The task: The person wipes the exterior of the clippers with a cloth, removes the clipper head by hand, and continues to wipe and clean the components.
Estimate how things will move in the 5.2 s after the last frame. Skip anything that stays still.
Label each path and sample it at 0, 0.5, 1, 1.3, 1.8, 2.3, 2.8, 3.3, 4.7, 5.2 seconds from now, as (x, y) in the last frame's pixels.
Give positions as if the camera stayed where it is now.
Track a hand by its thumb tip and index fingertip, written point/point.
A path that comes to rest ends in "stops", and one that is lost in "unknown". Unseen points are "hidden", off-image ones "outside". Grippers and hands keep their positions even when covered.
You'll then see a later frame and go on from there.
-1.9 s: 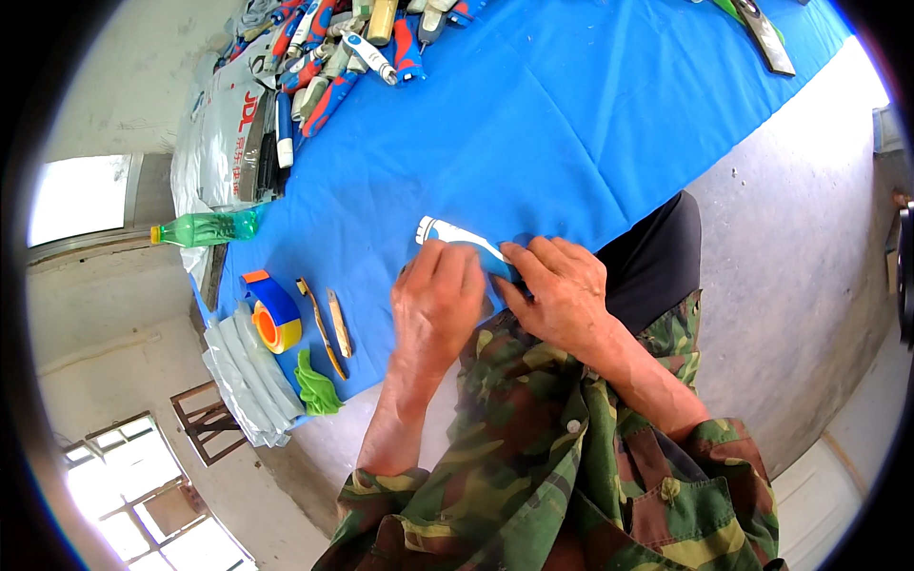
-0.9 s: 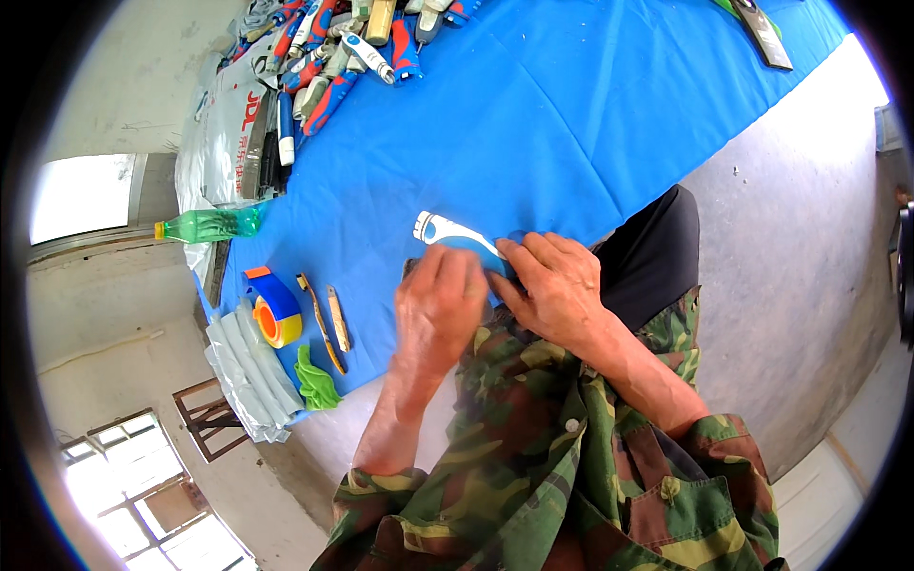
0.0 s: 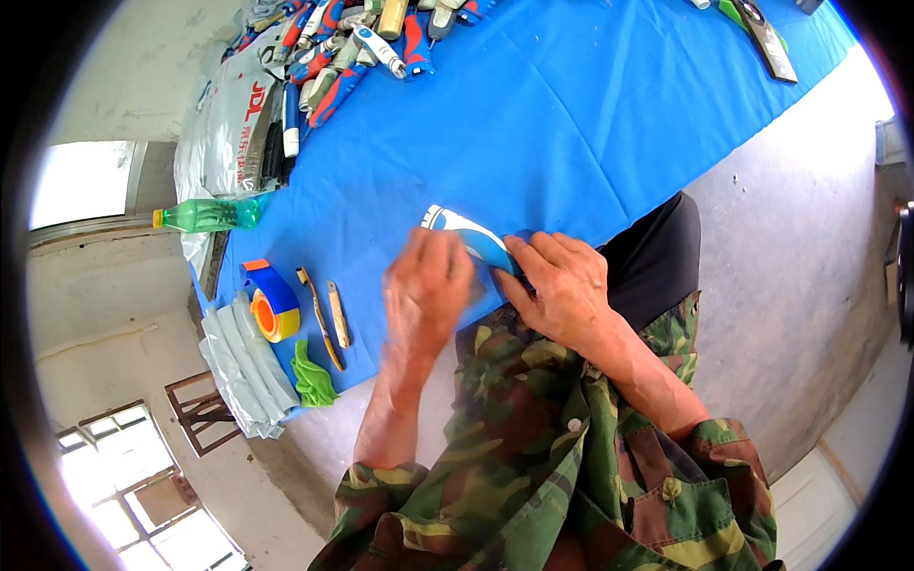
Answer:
blue and white electric toothbrush handle: (483, 243) (485, 245) (484, 244) (489, 237) (492, 236) (490, 239) (482, 241) (490, 244) (495, 257) (496, 259)
grey cloth: (473, 288) (471, 287) (438, 278) (465, 289) (479, 287) (479, 292) (412, 273) (403, 256) stops
left hand: (460, 250)/(458, 247) (458, 248)/(454, 245) (419, 248)/(415, 243) (460, 254)/(455, 246) (466, 243)/(464, 237) (466, 244)/(462, 241) (484, 260)/(484, 257) (362, 230)/(345, 210) (492, 275)/(492, 251) (493, 278)/(491, 251)
right hand: (506, 275)/(511, 248) (506, 270)/(517, 252) (509, 267)/(518, 243) (517, 259)/(523, 240) (515, 261)/(524, 245) (512, 267)/(521, 245) (510, 270)/(517, 245) (523, 268)/(530, 244) (527, 289)/(529, 248) (526, 291)/(528, 249)

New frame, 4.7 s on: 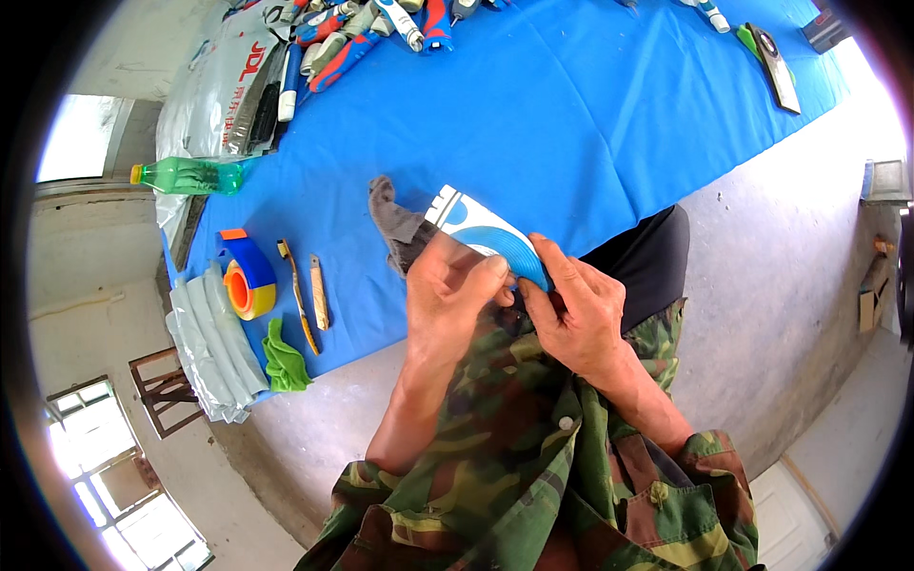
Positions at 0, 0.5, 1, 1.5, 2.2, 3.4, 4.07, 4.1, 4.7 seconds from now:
blue and white electric toothbrush handle: (500, 243) (501, 245) (501, 244) (499, 247) (495, 252) (533, 275) (555, 276) (561, 275) (532, 284)
small blade with tan handle: (318, 293) (318, 293) (318, 293) (318, 293) (318, 293) (318, 293) (318, 293) (318, 293) (326, 270)
left hand: (496, 261)/(498, 236) (497, 263)/(496, 236) (496, 262)/(494, 230) (496, 259)/(487, 221) (481, 260)/(483, 238) (488, 313)/(473, 271) (483, 337)/(469, 308) (473, 329)/(457, 303) (332, 283)/(321, 280)
right hand: (528, 278)/(538, 236) (526, 281)/(536, 237) (527, 283)/(526, 250) (530, 288)/(518, 261) (528, 288)/(507, 266) (544, 296)/(531, 244) (569, 277)/(533, 247) (579, 275)/(542, 245) (552, 276)/(521, 255)

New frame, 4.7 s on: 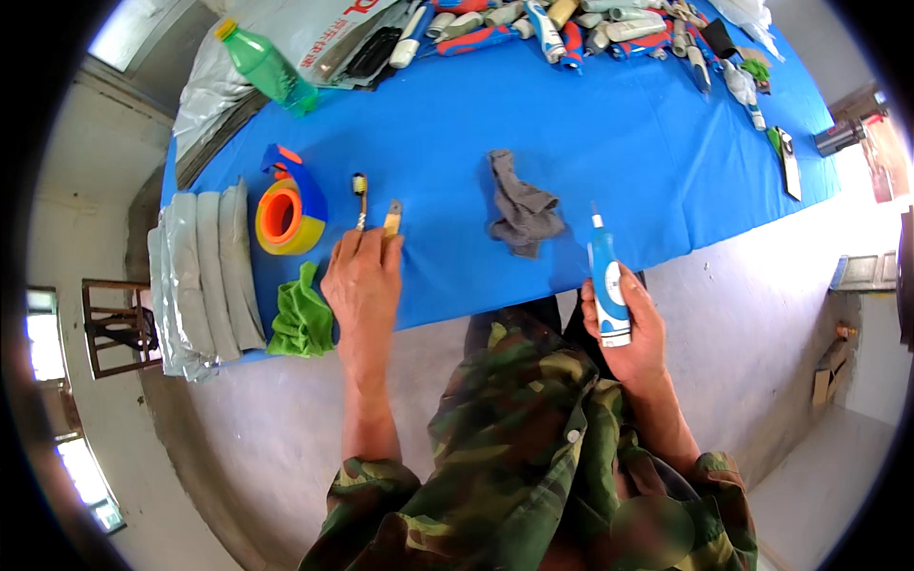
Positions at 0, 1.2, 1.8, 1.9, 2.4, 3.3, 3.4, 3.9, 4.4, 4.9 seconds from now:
blue and white electric toothbrush handle: (607, 283) (569, 289) stops
small blade with tan handle: (391, 226) (562, 291) (561, 293) (553, 286) (558, 288) (561, 297) (558, 294) (567, 300) (570, 305) (563, 295)
left hand: (392, 242)/(380, 235) (558, 294)/(545, 292) (559, 298)/(543, 294) (551, 287)/(538, 286) (558, 296)/(544, 293) (556, 299)/(541, 296) (552, 298)/(538, 294) (559, 302)/(546, 299) stops
right hand: (630, 276)/(598, 257) (591, 270)/(547, 264) stops

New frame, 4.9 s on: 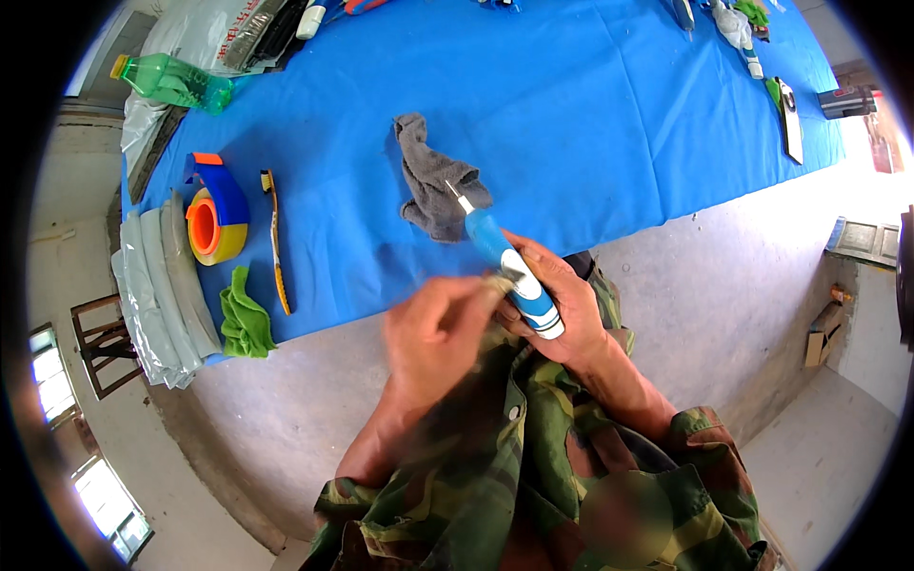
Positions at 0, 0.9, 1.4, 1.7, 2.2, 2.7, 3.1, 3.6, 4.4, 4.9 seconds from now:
blue and white electric toothbrush handle: (514, 268) (514, 268) (509, 267) (505, 272) (504, 271) (502, 272) (502, 275) (501, 275) (495, 276) (501, 272)
small blade with tan handle: (497, 284) (514, 303) (493, 288) (490, 289) (482, 286) (479, 288) (477, 287) (483, 293) (487, 309) (491, 304)
left hand: (492, 291)/(481, 286) (504, 305)/(492, 297) (491, 295)/(480, 290) (483, 295)/(472, 287) (484, 298)/(472, 291) (473, 293)/(460, 289) (466, 292)/(455, 290) (473, 294)/(460, 290) (479, 315)/(467, 309) (480, 314)/(467, 305)
right hand: (536, 245)/(490, 234) (535, 241)/(491, 233) (532, 246)/(480, 244) (526, 250)/(485, 240) (523, 256)/(483, 238) (522, 256)/(484, 237) (520, 259)/(481, 239) (514, 260)/(483, 236) (510, 265)/(475, 240) (517, 253)/(481, 234)

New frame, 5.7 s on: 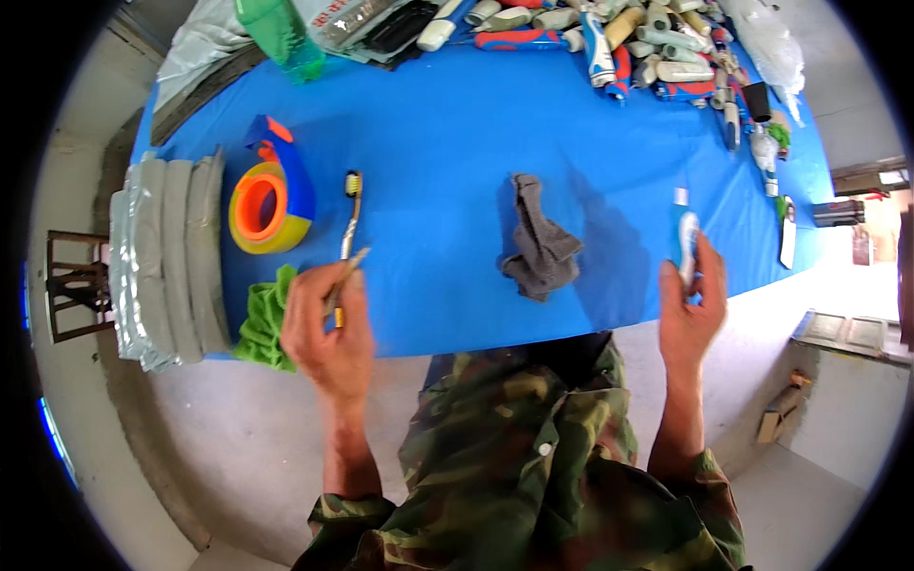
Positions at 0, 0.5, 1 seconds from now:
blue and white electric toothbrush handle: (685, 243) (644, 249) (642, 239)
small blade with tan handle: (343, 277) (324, 263) (318, 247)
left hand: (349, 276)/(342, 269) (325, 264)/(319, 252) (311, 263)/(303, 253)
right hand: (670, 269)/(692, 233) (639, 267)/(653, 239) (642, 255)/(656, 235)

